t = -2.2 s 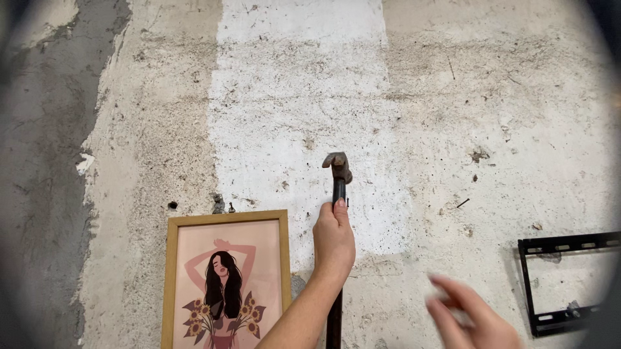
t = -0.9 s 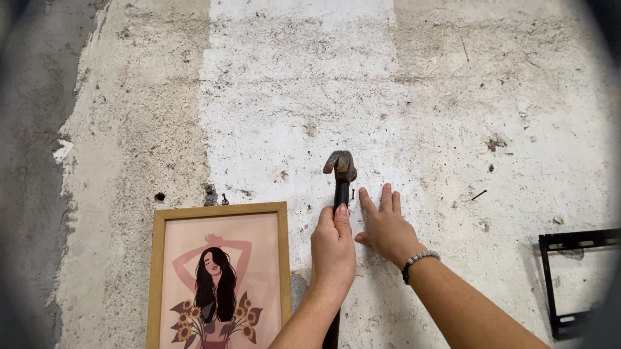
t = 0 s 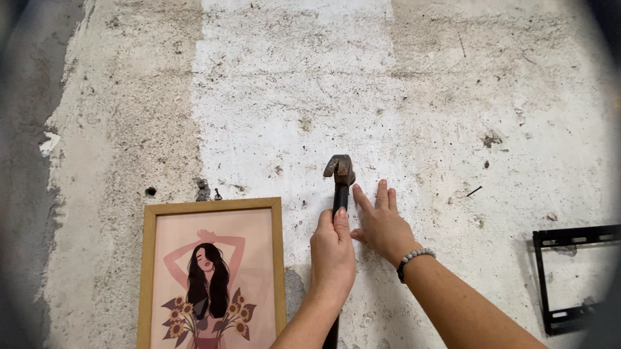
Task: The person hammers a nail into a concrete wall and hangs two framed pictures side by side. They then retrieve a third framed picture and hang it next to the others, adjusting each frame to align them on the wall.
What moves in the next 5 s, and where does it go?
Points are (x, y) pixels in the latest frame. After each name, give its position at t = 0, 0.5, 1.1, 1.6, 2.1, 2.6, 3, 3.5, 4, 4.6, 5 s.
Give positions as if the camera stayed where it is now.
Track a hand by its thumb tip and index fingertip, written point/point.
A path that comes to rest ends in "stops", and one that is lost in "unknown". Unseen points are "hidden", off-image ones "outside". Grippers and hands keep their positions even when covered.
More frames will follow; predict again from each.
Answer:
left hand: (339, 212)/(349, 224) (339, 211)/(347, 226) (339, 211)/(348, 223) (337, 206)/(347, 218) (342, 207)/(351, 220) (338, 209)/(347, 223) (339, 204)/(350, 214) (340, 202)/(350, 215) (342, 201)/(348, 217) (341, 204)/(348, 219) (342, 201)/(351, 212)
right hand: (349, 236)/(356, 186) (349, 236)/(357, 186) (351, 255)/(358, 184) (348, 255)/(357, 188) (349, 249)/(358, 185) (350, 255)/(355, 187) (351, 249)/(356, 185) (350, 240)/(356, 183) (349, 248)/(358, 185) (349, 251)/(357, 186) (357, 241)/(358, 185)

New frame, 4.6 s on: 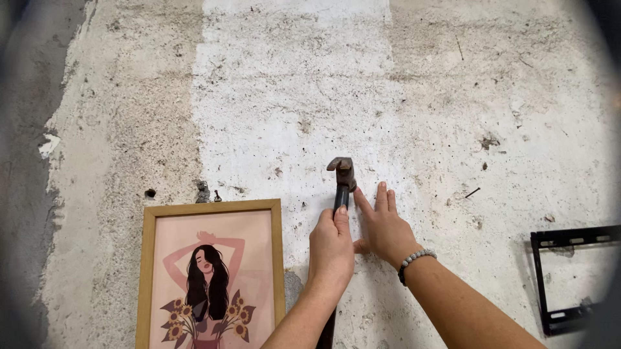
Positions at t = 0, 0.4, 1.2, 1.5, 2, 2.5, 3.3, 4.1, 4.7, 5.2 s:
right hand: (349, 253)/(356, 188) (356, 243)/(357, 187) (353, 245)/(357, 187) (354, 244)/(357, 188) (353, 251)/(356, 187) (352, 245)/(357, 189) (351, 240)/(357, 185) (348, 253)/(356, 187) (353, 247)/(356, 188) (347, 256)/(356, 187)

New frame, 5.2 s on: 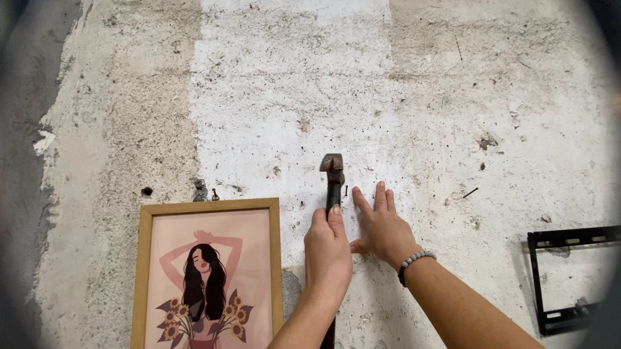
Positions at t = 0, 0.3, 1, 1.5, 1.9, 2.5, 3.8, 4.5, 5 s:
claw hammer with black handle: (334, 196) (335, 183) (335, 189) (338, 197) (335, 191) (329, 184) (339, 186) (338, 191) (341, 185)
left hand: (334, 206)/(342, 222) (335, 200)/(342, 209) (336, 205)/(345, 216) (338, 210)/(346, 226) (336, 204)/(344, 220) (330, 198)/(340, 213) (340, 198)/(348, 212) (338, 199)/(345, 215) (342, 194)/(346, 208)
right hand: (346, 254)/(355, 186) (347, 252)/(356, 187) (347, 253)/(371, 188) stops

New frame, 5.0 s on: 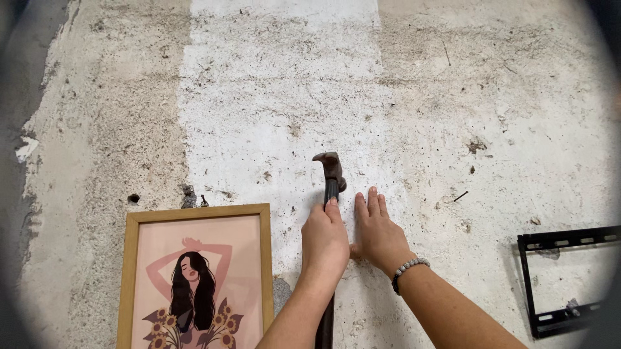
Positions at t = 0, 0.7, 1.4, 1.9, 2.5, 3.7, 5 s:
claw hammer with black handle: (331, 191) (327, 184) (340, 193) (385, 199) (372, 206) (377, 200) (374, 209)
left hand: (331, 200)/(336, 214) (328, 194)/(337, 210) (348, 195)/(352, 209) (343, 209)/(332, 188) (335, 200)/(333, 200) (335, 200)/(331, 199) (337, 199)/(334, 205)
right hand: (346, 254)/(362, 196) (348, 244)/(361, 191) (349, 268)/(354, 194) (381, 220)/(392, 178) (368, 227)/(372, 186) (371, 222)/(381, 179) (370, 230)/(376, 192)

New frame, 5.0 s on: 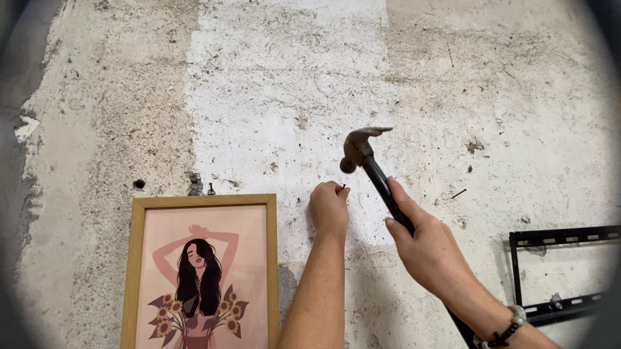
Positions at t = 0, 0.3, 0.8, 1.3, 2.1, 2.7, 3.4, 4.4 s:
right hand: (386, 220)/(392, 184) (385, 226)/(390, 190) (384, 221)/(392, 180) (383, 228)/(391, 190) (393, 221)/(399, 186) (384, 226)/(391, 190) (386, 233)/(392, 198) (381, 227)/(390, 189)

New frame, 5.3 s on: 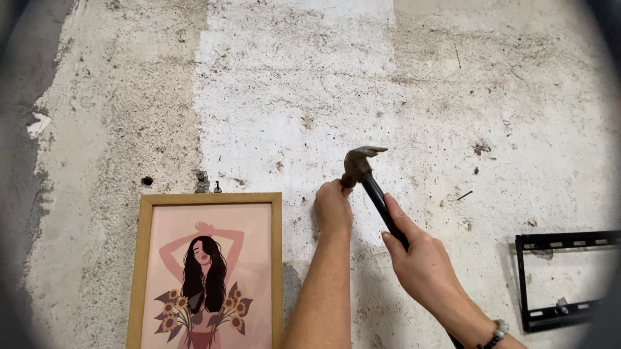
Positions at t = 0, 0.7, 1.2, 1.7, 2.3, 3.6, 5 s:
claw hammer with black handle: (385, 212) (391, 204) (401, 201) (389, 217) (391, 208) (400, 196) (390, 213)
right hand: (386, 239)/(389, 204) (385, 227)/(395, 191) (394, 228)/(407, 189) (387, 241)/(394, 208) (385, 233)/(396, 195) (391, 220)/(408, 182) (385, 236)/(395, 203)

